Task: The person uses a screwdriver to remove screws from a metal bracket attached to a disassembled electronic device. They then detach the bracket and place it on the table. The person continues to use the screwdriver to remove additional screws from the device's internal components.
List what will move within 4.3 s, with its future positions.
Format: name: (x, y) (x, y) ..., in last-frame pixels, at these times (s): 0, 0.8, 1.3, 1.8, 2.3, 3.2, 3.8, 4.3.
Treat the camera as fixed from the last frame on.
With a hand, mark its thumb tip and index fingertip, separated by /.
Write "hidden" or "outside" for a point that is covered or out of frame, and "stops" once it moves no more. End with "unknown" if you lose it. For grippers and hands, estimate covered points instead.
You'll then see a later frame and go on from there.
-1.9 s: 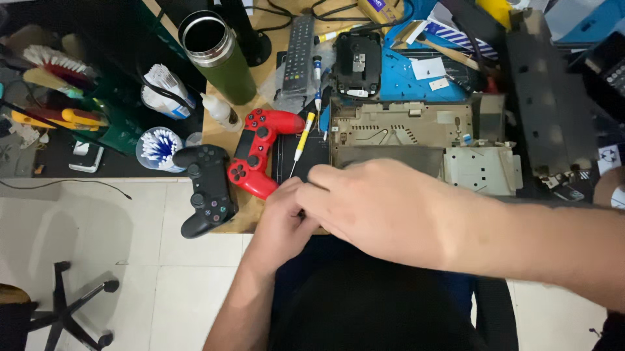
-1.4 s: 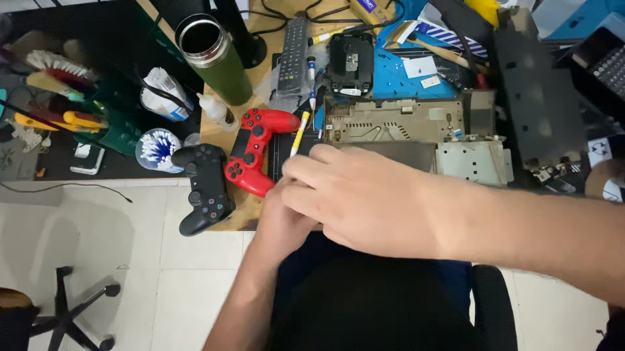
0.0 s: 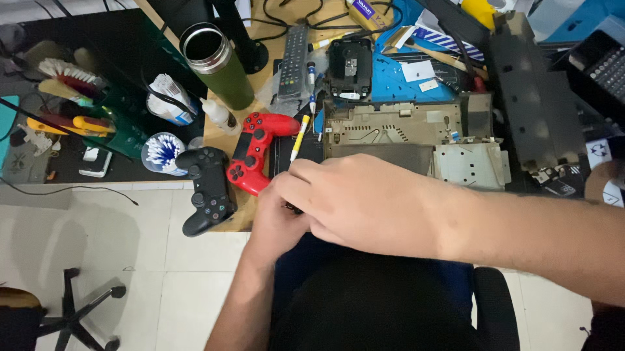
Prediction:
red and yellow screwdriver: hidden (315, 190) hidden hidden hidden outside outside (570, 179)
left hand: (322, 206)/(311, 194) (323, 202)/(325, 197) (321, 202)/(323, 202) (320, 204)/(317, 192) (324, 207)/(317, 186) (408, 99)/(399, 105) (416, 65)/(410, 61) (362, 205)/(356, 190)
right hand: (310, 212)/(298, 199) (329, 202)/(323, 192) (311, 209)/(327, 185) (322, 207)/(301, 193) (323, 211)/(299, 201) outside outside (584, 175)/(624, 140)

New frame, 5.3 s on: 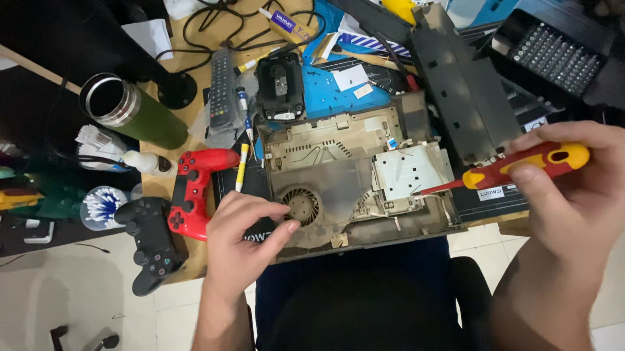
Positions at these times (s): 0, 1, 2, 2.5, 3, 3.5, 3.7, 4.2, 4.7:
red and yellow screwdriver: (508, 171) (455, 97) (421, 118) (413, 126) (408, 130) (412, 135) (404, 138) (357, 148) (348, 122)
left hand: (297, 222)/(287, 215) (289, 161)/(274, 127) (251, 178)/(231, 138) (241, 178)/(219, 137) (244, 174)/(232, 138) (243, 179)/(241, 151) (237, 181)/(238, 154) (232, 192)/(234, 164) (235, 187)/(237, 161)
right hand: (517, 164)/(549, 135) (444, 96)/(468, 76) (418, 128)/(442, 103) (411, 141)/(435, 113) (403, 149)/(425, 118) (410, 153)/(434, 122) (402, 154)/(429, 126) (361, 170)/(379, 136) (345, 143)/(354, 110)

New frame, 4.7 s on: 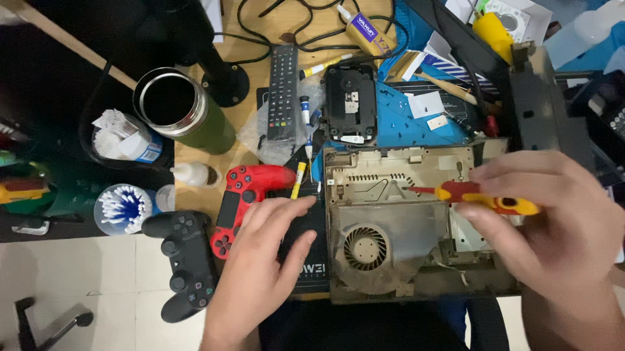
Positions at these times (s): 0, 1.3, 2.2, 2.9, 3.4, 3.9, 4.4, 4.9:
red and yellow screwdriver: (472, 194) (412, 179) (401, 175) (405, 183) (408, 189) hidden hidden hidden
left hand: (311, 234)/(312, 200) (387, 200)/(392, 165) (385, 184)/(383, 184) (394, 183)/(386, 182) (391, 187)/(391, 176) (388, 185)/(389, 183) (381, 180)/(382, 181) (380, 176)/(376, 178)
right hand: (460, 214)/(486, 184) (393, 202)/(430, 168) (382, 188)/(417, 159) (385, 185)/(412, 162) (397, 200)/(410, 167) (402, 193)/(408, 170) (398, 199)/(405, 177) (401, 199)/(399, 181)

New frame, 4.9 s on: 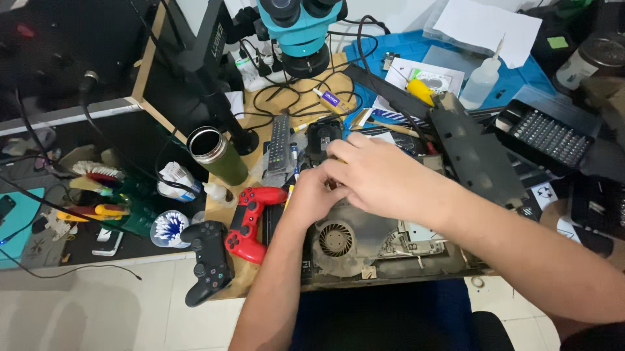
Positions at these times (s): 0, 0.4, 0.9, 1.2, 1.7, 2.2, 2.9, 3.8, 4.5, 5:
red and yellow screwdriver: hidden (339, 173) (340, 175) (354, 149) (371, 140) (339, 169) (329, 178) (324, 186) (325, 183) (323, 188)
left hand: (343, 185)/(340, 186) (345, 181)/(342, 186) (348, 195)/(340, 181) (344, 186)/(345, 177) (344, 160)/(347, 143) (338, 196)/(338, 181) (331, 197)/(331, 193) (330, 203)/(326, 198) stops
right hand: (345, 187)/(341, 175) (339, 180)/(343, 169) (347, 176)/(335, 164) (360, 159)/(341, 132) (372, 150)/(355, 118) (336, 179)/(326, 163) (329, 186)/(319, 174) (329, 194)/(318, 187) (325, 189)/(319, 182) (321, 197)/(317, 188)

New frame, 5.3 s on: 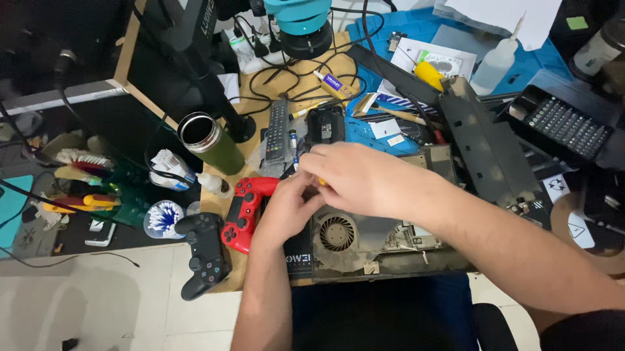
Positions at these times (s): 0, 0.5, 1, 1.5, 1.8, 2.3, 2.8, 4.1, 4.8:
left hand: (328, 195)/(321, 190) (329, 194)/(326, 193) (326, 195)/(321, 193) (325, 196)/(328, 194) (325, 197)/(326, 191) (323, 195)/(331, 190) (327, 191)/(332, 196) (326, 194)/(330, 188) (328, 193)/(335, 185)

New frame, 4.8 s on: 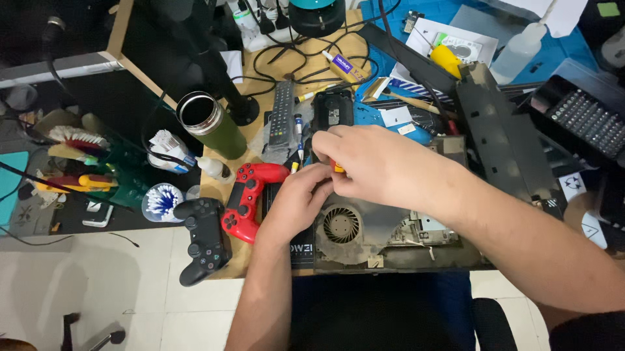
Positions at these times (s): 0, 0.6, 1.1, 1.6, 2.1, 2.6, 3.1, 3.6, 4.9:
red and yellow screwdriver: (337, 167) (342, 173) (338, 169) (322, 171) (324, 168) (327, 169) (327, 166) (331, 168) hidden
left hand: (334, 184)/(342, 176) (342, 183)/(350, 178) (333, 186)/(342, 178) (328, 187)/(331, 184) (332, 185)/(330, 181) (336, 187)/(333, 182) (336, 184)/(333, 185) (337, 195)/(333, 176) (308, 225)/(312, 205)
right hand: (337, 177)/(328, 164) (347, 175)/(335, 165) (338, 182)/(331, 170) (320, 184)/(318, 171) (326, 178)/(312, 164) (327, 180)/(313, 166) (316, 177)/(316, 159) (330, 185)/(323, 174) (345, 244)/(364, 238)

